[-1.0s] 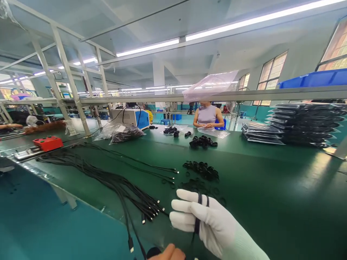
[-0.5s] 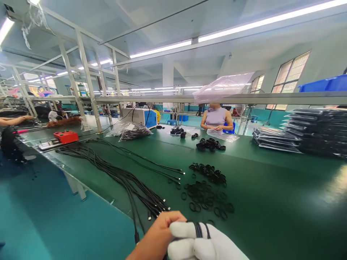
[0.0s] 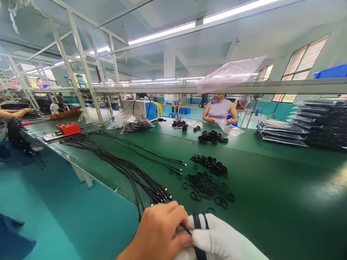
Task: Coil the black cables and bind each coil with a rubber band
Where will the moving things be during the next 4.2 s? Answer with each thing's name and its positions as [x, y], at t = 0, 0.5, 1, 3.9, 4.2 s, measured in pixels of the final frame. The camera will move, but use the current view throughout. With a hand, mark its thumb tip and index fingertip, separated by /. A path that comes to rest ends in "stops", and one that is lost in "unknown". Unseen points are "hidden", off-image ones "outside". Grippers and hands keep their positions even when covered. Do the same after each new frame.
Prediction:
black cable: [197, 231] [199, 230] [207, 221] [200, 221] [203, 215]
left hand: [184, 230]/[185, 232] [176, 229]/[180, 239] [185, 235]/[188, 249] [197, 209]/[209, 216] [193, 205]/[206, 213]
right hand: [194, 237]/[177, 234] [197, 213]/[186, 202] [201, 202]/[193, 193] unknown

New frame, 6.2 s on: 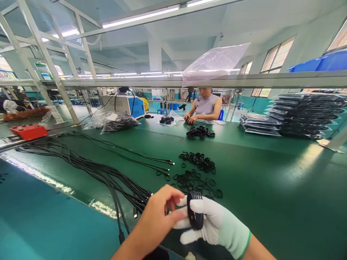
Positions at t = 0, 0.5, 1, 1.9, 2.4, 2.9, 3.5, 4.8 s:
black cable: [195, 211] [190, 216] [195, 211] [205, 206] [205, 194] [194, 203] [212, 200] [191, 204]
black rubber band: hidden hidden hidden [188, 215] [194, 216] [199, 217] [202, 197] [191, 205]
left hand: [184, 214]/[188, 204] [180, 206]/[187, 206] [156, 175]/[157, 177] [180, 201]/[177, 211] [181, 215]/[183, 214] [194, 224]/[195, 197] [194, 191]/[194, 193] [189, 191]/[195, 185]
right hand: [189, 204]/[177, 203] [181, 220]/[176, 222] [194, 201]/[183, 202] [202, 214]/[191, 207] [194, 201]/[190, 186] [184, 215]/[180, 183] [208, 213]/[198, 191] [191, 185]/[179, 196]

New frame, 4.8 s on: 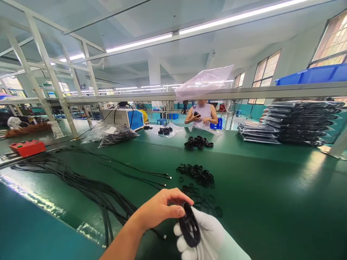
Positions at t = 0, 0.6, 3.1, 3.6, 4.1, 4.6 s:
black cable: [189, 225] [187, 218] hidden [248, 182] stops
black cable: [129, 172] [129, 172] [147, 180] [157, 190] [189, 218] [212, 192]
left hand: [187, 210]/[193, 203] [189, 220]/[185, 221] [153, 179]/[149, 181] unknown
right hand: [189, 203]/[177, 217] [185, 231]/[178, 210] unknown

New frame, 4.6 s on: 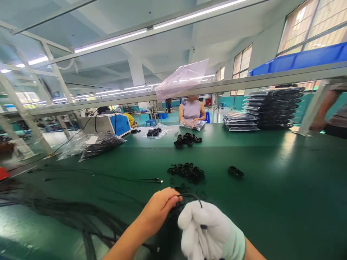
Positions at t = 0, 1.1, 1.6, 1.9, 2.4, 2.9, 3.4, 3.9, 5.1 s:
black cable: [195, 199] [192, 225] [184, 236] [189, 222] [187, 230] [190, 223] [179, 250] [191, 211] [183, 247]
left hand: [175, 197]/[180, 206] [172, 201]/[173, 213] [184, 223]/[171, 222] [164, 207]/[164, 220] [184, 238]/[173, 244] [165, 216]/[169, 225] [176, 237]/[172, 231] [160, 228]/[167, 233] [175, 232]/[180, 225]
right hand: [196, 209]/[179, 222] [191, 216]/[182, 217] [180, 250]/[164, 248] [185, 223]/[178, 217] [176, 228]/[167, 222] [185, 211]/[179, 207] [178, 255]/[168, 254] [188, 196]/[181, 187] [181, 251]/[171, 256]

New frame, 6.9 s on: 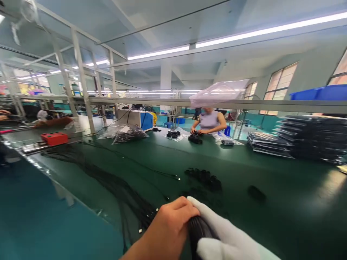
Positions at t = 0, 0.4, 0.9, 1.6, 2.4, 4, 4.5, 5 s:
black cable: [200, 234] [200, 226] [202, 226] [200, 232] [218, 213] [212, 216] [200, 223] [218, 221]
black rubber band: hidden hidden hidden hidden [177, 195] [195, 220] [206, 243] [202, 223]
left hand: [192, 217]/[205, 225] [188, 210]/[200, 208] [191, 212]/[195, 206] [185, 216]/[195, 208] [174, 194]/[178, 195] [193, 235]/[198, 213] [198, 249]/[198, 222] [199, 220]/[198, 225]
right hand: [205, 248]/[190, 203] [193, 235]/[178, 217] [195, 224]/[180, 216] [191, 232]/[182, 230] [211, 203]/[203, 200] [201, 220]/[195, 197] [186, 233]/[189, 194] [215, 236]/[202, 209]

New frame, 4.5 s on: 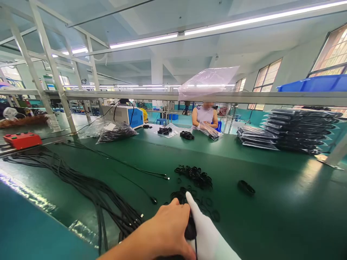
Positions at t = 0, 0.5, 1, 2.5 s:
black cable: [190, 225] [208, 225] [196, 232] [190, 219]
black rubber band: [196, 246] [191, 228] [196, 236] [190, 224]
left hand: [187, 255]/[189, 224] [188, 224]/[187, 229] [180, 214]/[199, 211] [182, 213]/[184, 210]
right hand: [176, 237]/[179, 195] [203, 244]/[192, 212] [190, 219]/[182, 229] [184, 228]/[180, 205]

